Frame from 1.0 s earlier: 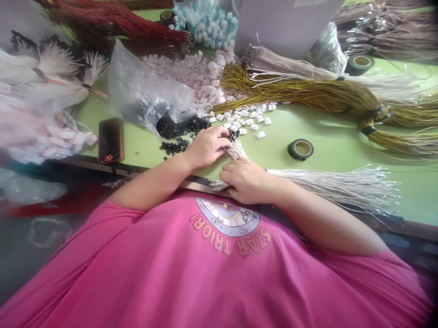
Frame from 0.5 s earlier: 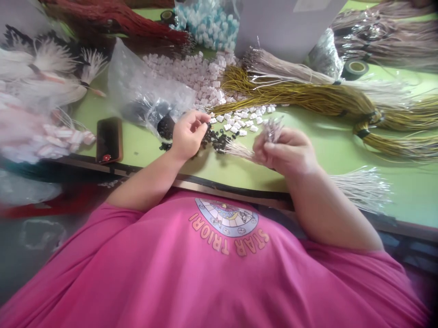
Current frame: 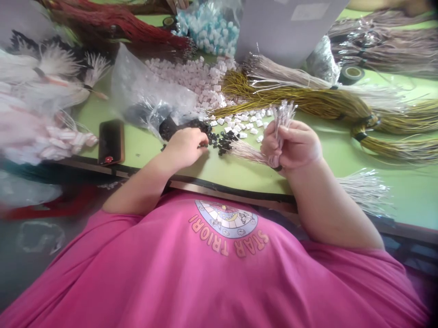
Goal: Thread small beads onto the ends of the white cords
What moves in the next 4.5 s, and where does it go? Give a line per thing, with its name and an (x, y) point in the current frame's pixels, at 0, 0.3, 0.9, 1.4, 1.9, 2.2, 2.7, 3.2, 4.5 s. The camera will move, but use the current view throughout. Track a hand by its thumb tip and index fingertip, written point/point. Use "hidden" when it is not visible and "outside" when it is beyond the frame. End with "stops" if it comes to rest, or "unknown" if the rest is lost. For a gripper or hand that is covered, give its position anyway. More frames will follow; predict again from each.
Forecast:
bundle of white cords: (281, 123) (290, 117) (244, 147) (239, 150) (240, 149) (239, 149) (237, 150) (236, 149) (241, 147)
left hand: (207, 148)/(205, 145) (207, 149)/(205, 150) (229, 153)/(226, 152) (229, 158)/(225, 152) (228, 154)/(226, 149) (230, 156)/(228, 150) (231, 159)/(231, 155) (215, 165)/(218, 162) (224, 157)/(222, 149)
right hand: (280, 129)/(271, 131) (290, 124)/(279, 127) (240, 157)/(246, 159) (236, 158)/(236, 158) (238, 159)/(244, 160) (237, 158)/(244, 161) (235, 158)/(232, 162) (235, 156)/(233, 159) (233, 155)/(239, 160)

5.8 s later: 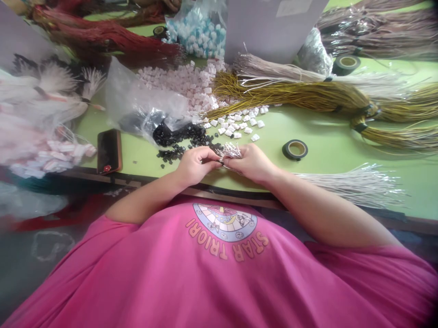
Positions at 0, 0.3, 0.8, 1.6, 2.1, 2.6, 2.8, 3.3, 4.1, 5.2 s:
left hand: (221, 164)/(219, 161) (214, 168)/(215, 166) (187, 146)/(192, 144) (211, 158)/(211, 153) (218, 156)/(218, 148) (221, 160)/(222, 157) (221, 160)/(221, 157) (191, 142)/(194, 141) (216, 158)/(213, 151) (218, 159)/(218, 153)
right hand: (225, 161)/(233, 165) (224, 158)/(227, 163) (225, 158)/(224, 159) (224, 157)/(226, 160) (224, 157)/(232, 163) (225, 157)/(234, 163) (223, 159)/(233, 165) (227, 156)/(227, 160) (226, 158)/(226, 160) (226, 156)/(234, 163)

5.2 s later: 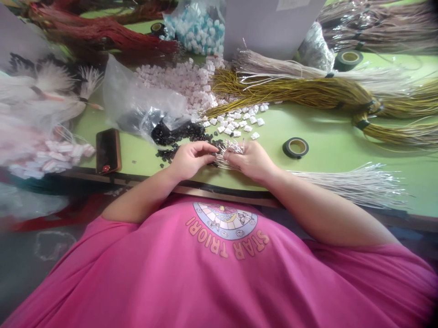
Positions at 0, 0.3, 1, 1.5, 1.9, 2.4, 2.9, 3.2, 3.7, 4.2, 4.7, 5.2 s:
left hand: (217, 158)/(217, 152) (220, 160)/(220, 156) (196, 152)/(198, 149) (195, 142)/(196, 142) (214, 154)/(214, 150) (219, 158)/(218, 152) (220, 156)/(218, 152) (223, 159)/(220, 154) (206, 165)/(209, 162) (190, 141)/(192, 140) (219, 159)/(217, 153) (217, 158)/(217, 161)
right hand: (225, 155)/(233, 162) (223, 157)/(228, 164) (224, 158)/(224, 158) (228, 157)/(229, 160) (227, 158)/(227, 161) (228, 158)/(227, 157) (227, 156)/(228, 157) (226, 159)/(225, 160) (227, 160)/(225, 158) (231, 158)/(233, 162) stops

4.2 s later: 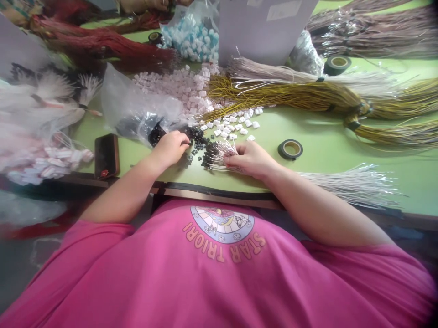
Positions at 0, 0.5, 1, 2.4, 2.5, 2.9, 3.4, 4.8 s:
left hand: (188, 144)/(189, 144) (216, 162)/(213, 156) (214, 161)/(213, 164) (202, 154)/(204, 156) (210, 163)/(208, 164) (222, 163)/(222, 162) (214, 160)/(212, 154) (222, 164)/(221, 159)

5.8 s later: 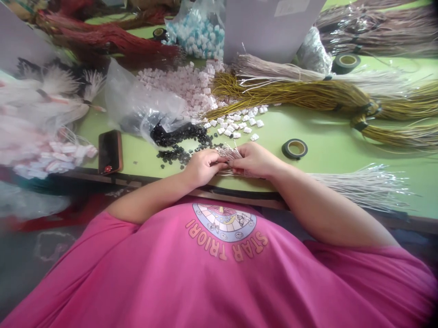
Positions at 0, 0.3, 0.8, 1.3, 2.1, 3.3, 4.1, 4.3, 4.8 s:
left hand: (228, 165)/(227, 163) (220, 171)/(221, 168) (193, 150)/(193, 146) (205, 152)/(208, 151) (219, 162)/(217, 157) (184, 147)/(189, 148) (218, 160)/(216, 154) (218, 158)/(217, 152) (220, 161)/(219, 155)
right hand: (232, 164)/(235, 170) (232, 160)/(228, 160) (228, 163)/(226, 165) (226, 163)/(228, 165) (229, 162)/(229, 164) (226, 158)/(230, 163) (224, 159)/(225, 161) stops

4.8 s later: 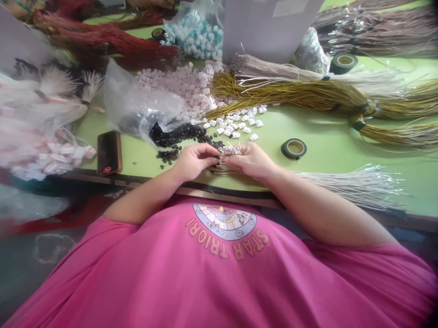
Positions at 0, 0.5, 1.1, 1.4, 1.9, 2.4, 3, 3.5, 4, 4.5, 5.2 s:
left hand: (220, 161)/(219, 155) (206, 165)/(209, 162) (182, 147)/(183, 149) (205, 154)/(206, 152) (220, 161)/(219, 156) (221, 161)/(220, 155) (221, 160)/(221, 155) (223, 161)/(222, 161) (213, 173)/(217, 172) (187, 150)/(187, 152) (214, 163)/(215, 157)

